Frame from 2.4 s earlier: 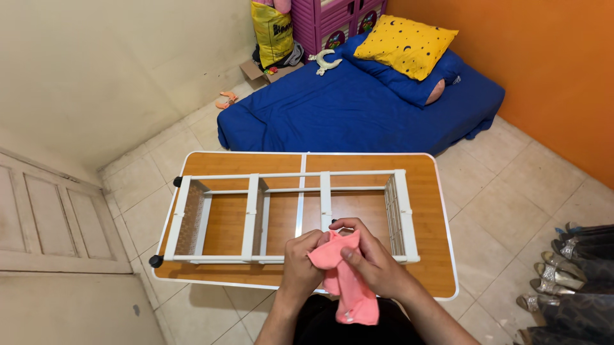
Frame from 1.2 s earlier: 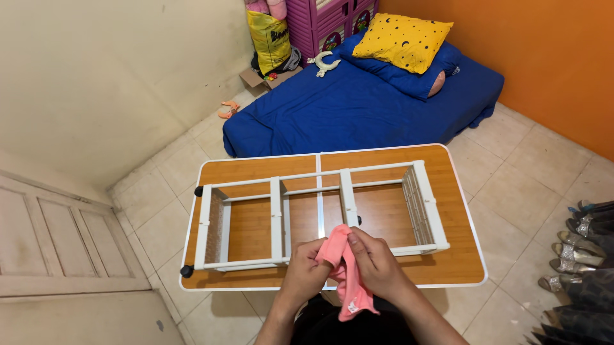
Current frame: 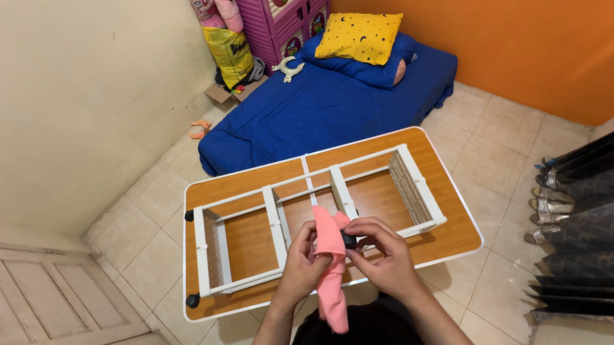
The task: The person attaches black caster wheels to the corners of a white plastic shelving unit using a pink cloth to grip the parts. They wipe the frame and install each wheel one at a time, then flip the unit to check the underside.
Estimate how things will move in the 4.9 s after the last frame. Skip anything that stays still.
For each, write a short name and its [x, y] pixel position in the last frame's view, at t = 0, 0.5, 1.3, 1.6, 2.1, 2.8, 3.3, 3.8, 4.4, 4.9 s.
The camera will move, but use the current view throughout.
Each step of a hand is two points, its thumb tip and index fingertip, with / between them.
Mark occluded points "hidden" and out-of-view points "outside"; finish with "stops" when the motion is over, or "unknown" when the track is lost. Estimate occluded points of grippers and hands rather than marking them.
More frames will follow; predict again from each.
pink cloth: [330, 261] [349, 209] [346, 214] [330, 213] [311, 237] [372, 223] [450, 199] [433, 200] [435, 219] [435, 219]
black caster wheel: [348, 240] [368, 217] [366, 212] [349, 225] [339, 221] [399, 219] [480, 197] [458, 205] [432, 186] [352, 226]
left hand: [328, 253]/[330, 226] [350, 215]/[353, 206] [344, 210]/[346, 208] [329, 227]/[327, 208] [316, 231]/[311, 216] [367, 220]/[372, 204] [447, 197]/[452, 183] [455, 198]/[442, 181] [438, 194]/[429, 178] [355, 231]/[347, 217]
right hand: [348, 252]/[350, 230] [366, 228]/[364, 209] [359, 225]/[357, 203] [336, 229]/[335, 209] [333, 232]/[335, 210] [378, 225]/[378, 210] [461, 197]/[466, 185] [448, 207]/[454, 196] [428, 193]/[427, 182] [356, 223]/[351, 218]

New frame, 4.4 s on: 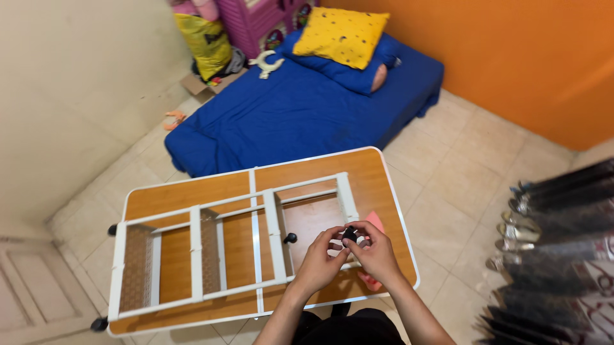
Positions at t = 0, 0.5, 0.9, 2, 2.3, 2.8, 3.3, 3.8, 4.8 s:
white plastic shelving unit: [235, 247] [235, 247] [235, 247] [235, 247] [235, 247] [235, 247] [235, 247] [227, 240] [146, 239]
black caster wheel: [349, 236] [252, 277] [156, 339] [93, 284] [94, 276] [95, 271] [92, 273] [93, 269] [21, 274]
left hand: [348, 249]/[344, 228] [247, 287]/[244, 268] outside/[148, 330] [91, 286]/[96, 274] [83, 281]/[92, 269] [92, 277]/[99, 266] [88, 278]/[97, 267] [91, 273]/[98, 262] [17, 279]/[22, 266]
right hand: [347, 241]/[350, 228] [259, 272]/[257, 264] [168, 329]/[168, 321] [101, 280]/[108, 271] [106, 272]/[115, 264] [123, 278]/[146, 259] [114, 287]/[140, 269] [96, 284]/[117, 268] outside/[15, 314]

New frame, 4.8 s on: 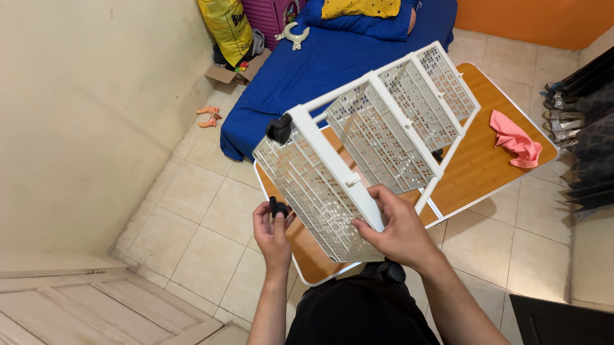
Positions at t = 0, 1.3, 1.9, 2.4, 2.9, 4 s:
white plastic shelving unit: [379, 149] [391, 164] [445, 170] [477, 164] [456, 161] [445, 166]
black caster wheel: [278, 208] [367, 259] [478, 268] [531, 265] [525, 263] [606, 309]
left hand: [280, 212]/[274, 203] [373, 274]/[367, 243] [492, 281]/[470, 258] [511, 288]/[503, 255] [476, 244]/[446, 200] [541, 278]/[531, 245]
right hand: [352, 224]/[360, 202] [448, 255]/[458, 224] [556, 273]/outside [515, 277]/[554, 270] [495, 269]/[543, 263] [589, 311]/outside

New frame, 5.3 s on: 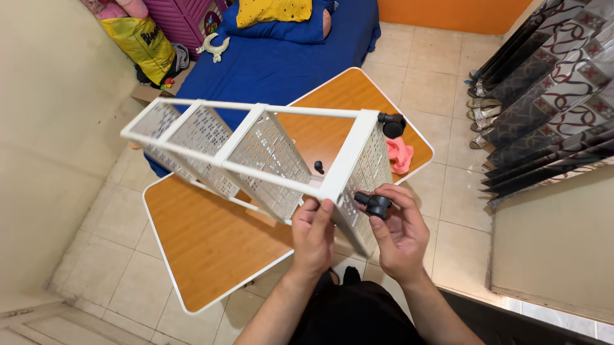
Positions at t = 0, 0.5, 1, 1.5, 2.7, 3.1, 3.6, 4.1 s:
white plastic shelving unit: [264, 163] [261, 127] [258, 93] [270, 69] [255, 67] [255, 70] [257, 72] [252, 73]
black caster wheel: [375, 204] [373, 162] [367, 116] [374, 83] [364, 84] [365, 92] [368, 97] [369, 99]
left hand: [325, 203]/[336, 193] [350, 178]/[345, 162] [343, 145]/[346, 139] [353, 126]/[349, 124] [343, 123]/[347, 120] [340, 125]/[343, 118] [347, 128]/[348, 125] [349, 128]/[352, 126]
right hand: [373, 217]/[379, 193] [373, 185]/[375, 160] [371, 148]/[363, 126] [376, 122]/[365, 101] [366, 119]/[357, 101] [357, 124]/[358, 111] [360, 128]/[361, 116] [357, 123]/[362, 119]

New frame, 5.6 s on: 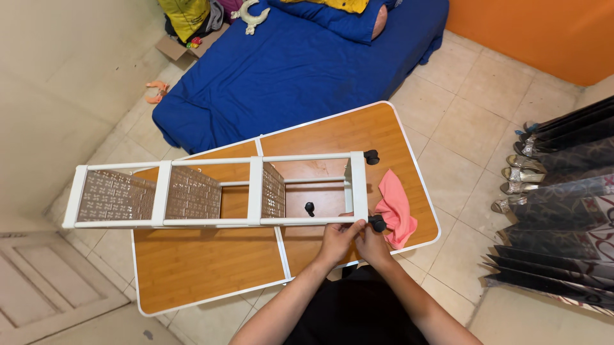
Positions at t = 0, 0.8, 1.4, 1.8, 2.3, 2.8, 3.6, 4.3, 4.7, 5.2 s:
white plastic shelving unit: [219, 194] [225, 202] [225, 202] [225, 202] [225, 202] [212, 214] [224, 214] [206, 219] [188, 224] [212, 224]
black caster wheel: [378, 223] [382, 226] [382, 226] [382, 226] [382, 226] [357, 218] [349, 217] [214, 190] [124, 137] [22, 72]
black caster wheel: [310, 208] [310, 208] [305, 205] [287, 250] [373, 290] [457, 310] [421, 279] outside outside hidden
left hand: [361, 222]/[362, 214] [315, 240]/[316, 230] [274, 254]/[280, 243] [293, 265]/[289, 245] [367, 279]/[370, 257] [355, 242]/[334, 218] [343, 229]/[341, 223] [230, 252]/[225, 219] [227, 266]/[195, 221] [277, 308]/[234, 261]
right hand: [355, 230]/[356, 215] [320, 230]/[322, 220] [313, 220]/[308, 208] [309, 249]/[301, 241] [369, 269]/[379, 253] [424, 284]/[429, 265] [394, 258]/[396, 239] [333, 311]/[348, 277] outside/[313, 327] outside

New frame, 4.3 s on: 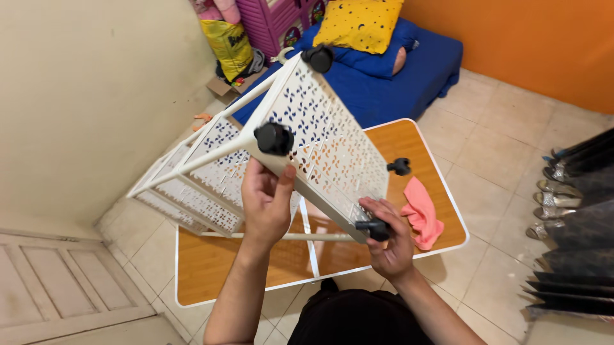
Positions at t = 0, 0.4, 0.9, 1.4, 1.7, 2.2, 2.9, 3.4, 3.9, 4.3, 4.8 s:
white plastic shelving unit: [269, 158] [260, 152] [284, 136] [321, 118] [303, 127] [279, 119] [273, 181] [263, 227] [259, 245] [264, 244] [253, 225]
black caster wheel: [274, 139] [228, 84] [200, 25] [150, 43] [71, 88] [51, 80] [68, 99] [82, 121] [94, 130] [111, 126] [122, 124]
black caster wheel: [375, 229] [347, 253] [384, 254] [439, 229] [451, 222] [406, 225] [377, 316] outside outside outside outside
left hand: [291, 169]/[286, 150] [290, 174]/[269, 142] [329, 194]/[300, 160] [347, 182]/[295, 137] [392, 224]/[309, 169] [377, 243]/[263, 224] [358, 314]/[299, 252] [369, 344]/[340, 304] outside/[359, 330] outside/[367, 339] [375, 330]/[357, 299]
right hand: [366, 241]/[378, 212] [337, 270]/[352, 230] [361, 268]/[396, 232] [419, 249]/[453, 201] [438, 238]/[467, 191] [395, 244]/[416, 202] [370, 318]/[381, 309] outside outside outside outside/[388, 322]

